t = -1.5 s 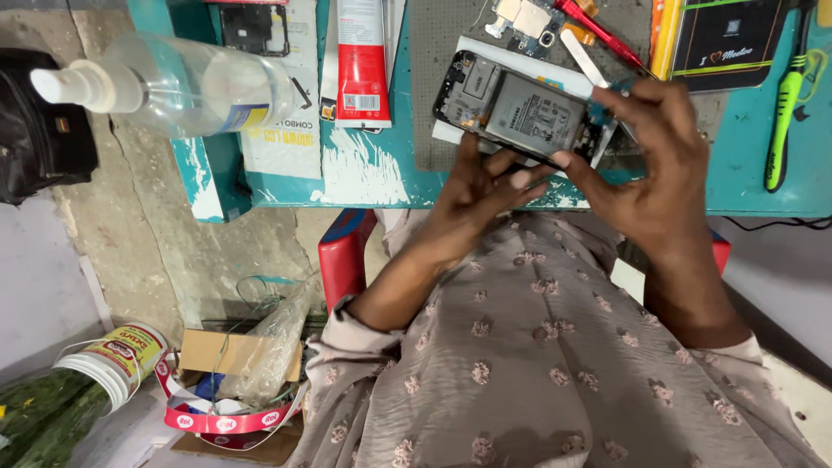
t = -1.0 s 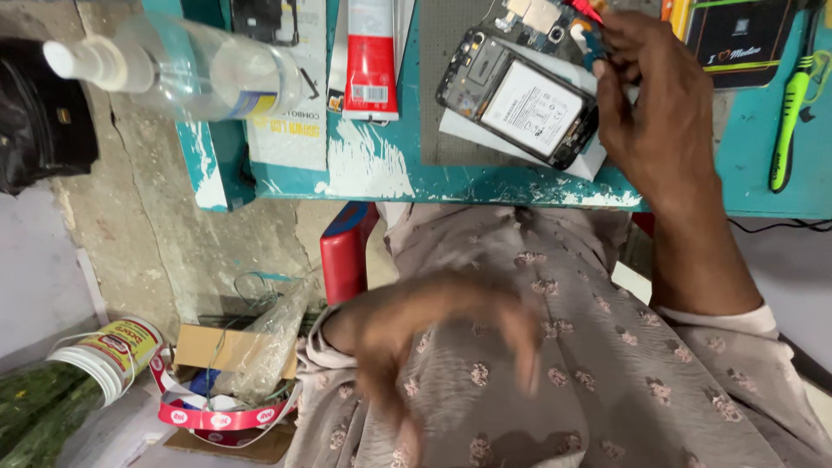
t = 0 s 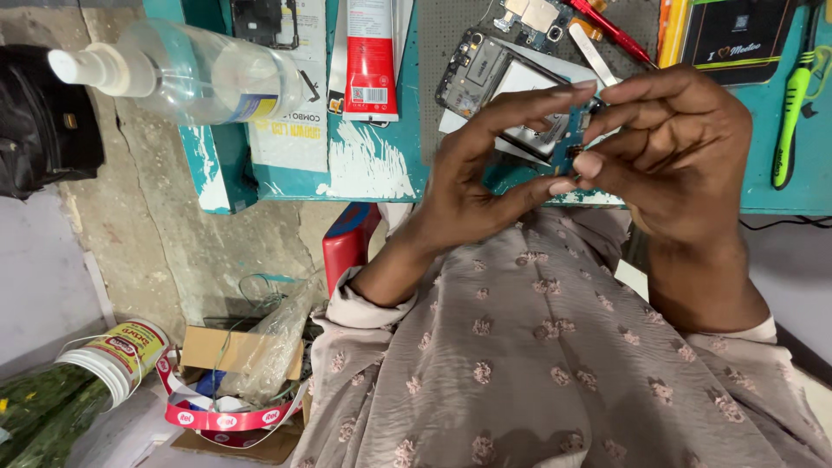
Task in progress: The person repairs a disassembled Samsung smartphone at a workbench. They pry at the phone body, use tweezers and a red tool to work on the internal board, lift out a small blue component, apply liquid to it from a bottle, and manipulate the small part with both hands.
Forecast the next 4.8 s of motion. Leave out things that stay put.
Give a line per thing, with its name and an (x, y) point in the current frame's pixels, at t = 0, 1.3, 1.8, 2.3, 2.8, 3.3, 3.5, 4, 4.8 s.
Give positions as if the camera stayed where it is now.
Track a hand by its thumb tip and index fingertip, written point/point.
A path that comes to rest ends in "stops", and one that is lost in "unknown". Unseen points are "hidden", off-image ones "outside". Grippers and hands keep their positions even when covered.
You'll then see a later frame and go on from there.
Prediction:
small blue circuit board: (573, 138) (573, 134) (516, 148) (368, 256) (300, 309) (423, 171) (476, 156) (553, 164) (603, 175)
clear plastic spray bottle: (195, 78) (195, 78) (195, 78) (195, 78) (197, 61) (765, 218) (755, 192) stops
left hand: (570, 189)/(555, 104) (562, 197)/(564, 98) (519, 207)/(493, 116) (385, 313)/(342, 220) (325, 365)/(272, 279) (402, 226)/(422, 135) (450, 208)/(477, 120) (535, 192)/(566, 142) (588, 179)/(608, 157)
right hand: (587, 153)/(615, 86) (596, 138)/(586, 150) (573, 103)/(562, 130) (224, 145)/(129, 66) (194, 66)/(136, 7) outside outside (724, 212)/outside (720, 194)/outside

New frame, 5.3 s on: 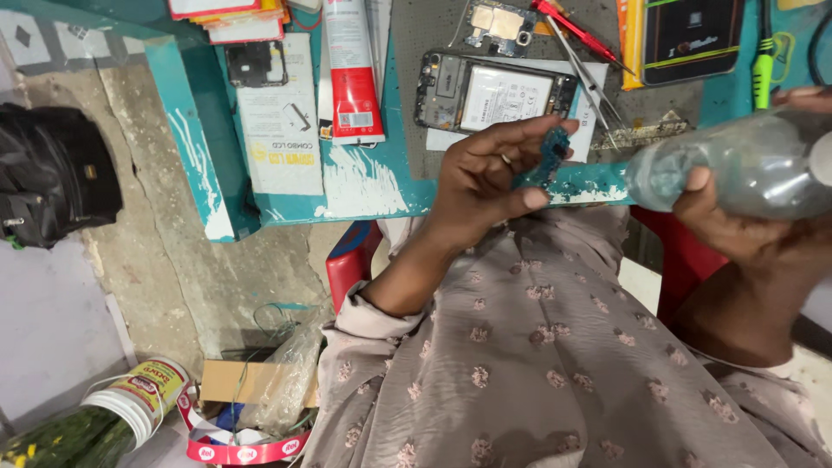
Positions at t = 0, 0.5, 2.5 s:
small blue circuit board: (549, 157) (520, 138) (400, 143)
clear plastic spray bottle: (741, 168) (595, 194) (425, 19)
left hand: (543, 195)/(545, 127) (523, 190)/(505, 112) (395, 184)/(388, 121)
right hand: (691, 171)/(788, 121) (561, 218)/(569, 147) outside

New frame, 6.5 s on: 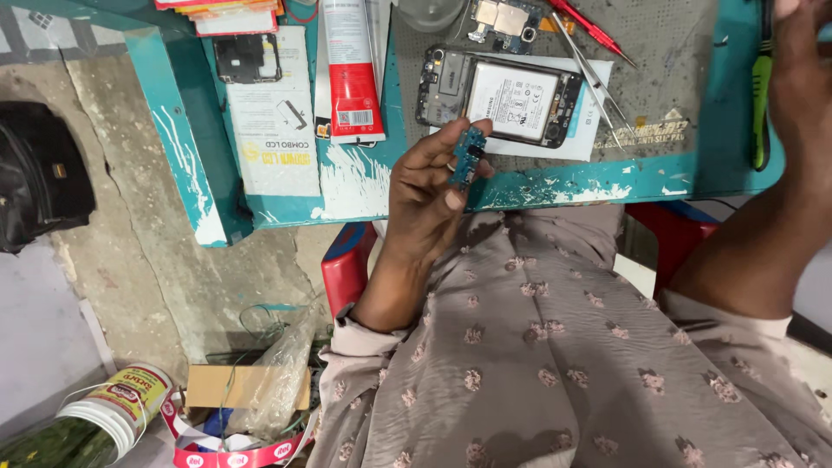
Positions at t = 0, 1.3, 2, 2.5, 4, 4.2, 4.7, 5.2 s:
small blue circuit board: (467, 156) (475, 125) (498, 110) (498, 104) (523, 124) (515, 123) (526, 128) (525, 125)
green and black handled brush: (762, 78) (544, 146) (582, 124) (582, 125) (609, 142) (622, 143) (610, 138) (613, 135)
left hand: (460, 197)/(461, 127) (474, 171)/(463, 97) (477, 144)/(502, 76) (497, 119)/(516, 80) (515, 143)/(540, 97) (511, 142)/(537, 98) (512, 141)/(545, 108) (513, 141)/(541, 111)
right hand: (779, 19)/outside (550, 167)/(518, 125) (568, 142)/(546, 101) (554, 131)/(543, 101) (561, 134)/(583, 119) (563, 133)/(588, 118) (564, 136)/(589, 121) (568, 131)/(597, 119)

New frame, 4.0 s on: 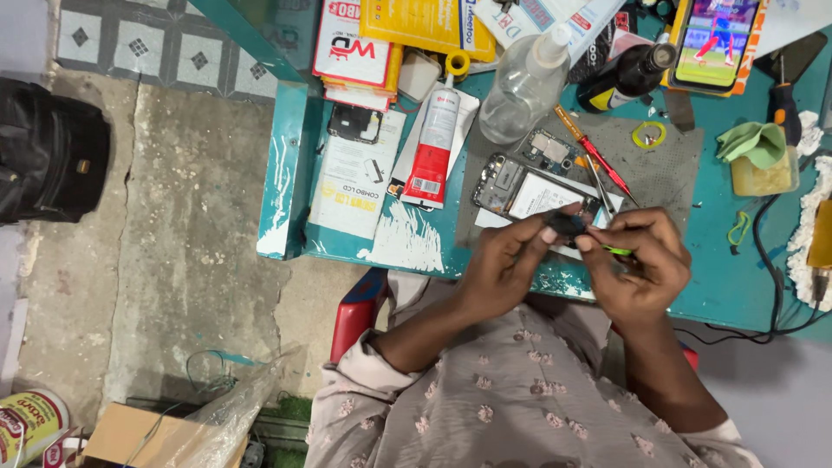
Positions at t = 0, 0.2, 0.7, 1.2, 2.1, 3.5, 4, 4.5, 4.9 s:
small blue circuit board: (558, 222) (552, 220) (560, 226) (557, 224) (572, 222) (542, 215) (571, 227) (578, 242) (567, 240)
green and black handled brush: (620, 251) (629, 254) (620, 249) (622, 248) (626, 258) (663, 249) (616, 247) (620, 258) (613, 257)
left hand: (550, 234)/(572, 207) (548, 232)/(571, 207) (549, 232)/(575, 215) (547, 233)/(570, 218) (567, 231)/(583, 208) (538, 226)/(546, 208) (564, 239)/(574, 212) (569, 250)/(581, 225) (565, 249)/(576, 224)
right hand: (581, 238)/(600, 231) (582, 239)/(603, 232) (582, 241)/(604, 234) (586, 239)/(610, 235) (596, 240)/(608, 243) (636, 237)/(638, 237) (578, 235)/(607, 259) (577, 246)/(609, 266) (576, 248)/(600, 233)

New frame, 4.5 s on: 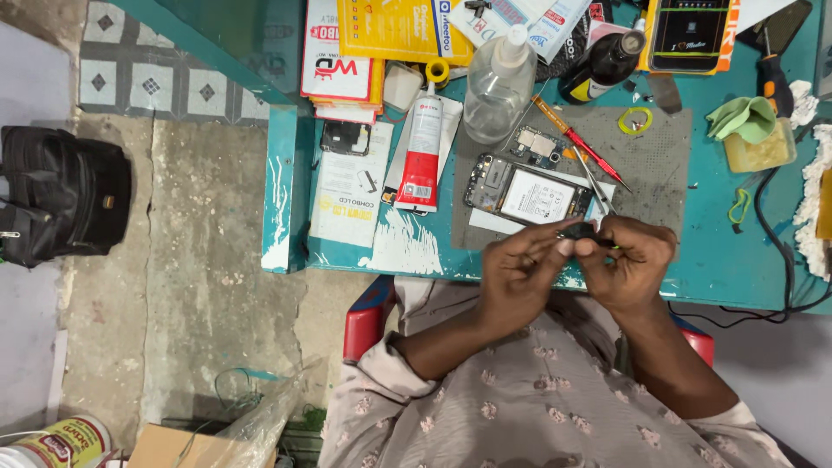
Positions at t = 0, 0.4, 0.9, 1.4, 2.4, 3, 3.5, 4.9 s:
small blue circuit board: (571, 233) (560, 232) (568, 236) (571, 237) (544, 210) (560, 217) (535, 211) (531, 213)
green and black handled brush: (616, 246) (608, 245) (619, 246) (621, 247) (614, 234) (601, 236) (601, 239) (611, 234)
left hand: (563, 242)/(573, 216) (559, 241)/(569, 216) (560, 248)/(569, 221) (563, 247)/(573, 221) (541, 222)/(546, 202) (550, 239)/(559, 199) (523, 212)/(534, 195) (518, 211)/(528, 189)
right hand: (571, 237)/(608, 255) (570, 239)/(595, 223) (572, 237)/(594, 204) (574, 238)/(596, 202) (558, 224)/(599, 164) (547, 228)/(577, 154) (541, 227)/(578, 161) (563, 216)/(588, 166)

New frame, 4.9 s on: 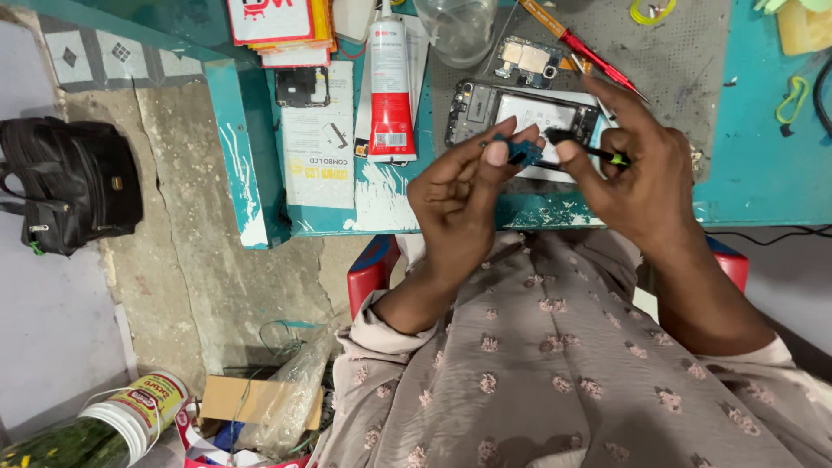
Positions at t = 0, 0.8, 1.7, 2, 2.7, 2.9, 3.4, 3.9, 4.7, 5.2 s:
small blue circuit board: (519, 151) (527, 147) (524, 143) (528, 145) (519, 142) (524, 142) (544, 156) (547, 148) (565, 149) (560, 148)
green and black handled brush: (620, 160) (674, 171) (663, 160) (627, 176) (659, 158) (668, 153) (643, 173) (640, 175) (639, 170) (640, 150)
left hand: (502, 150)/(514, 121) (506, 142)/(521, 120) (498, 140)/(511, 112) (515, 150)/(526, 127) (498, 146)/(509, 117) (499, 146)/(512, 120) (524, 151)/(532, 129) (544, 159)/(542, 133) (556, 167)/(562, 135) (551, 167)/(561, 133)
right hand: (561, 145)/(590, 78) (662, 173)/(634, 143) (602, 143)/(618, 113) (575, 163)/(601, 155) (587, 139)/(607, 133) (602, 136)/(621, 123) (584, 160)/(616, 137) (572, 160)/(601, 137) (573, 145)/(607, 146) (580, 137)/(602, 138)

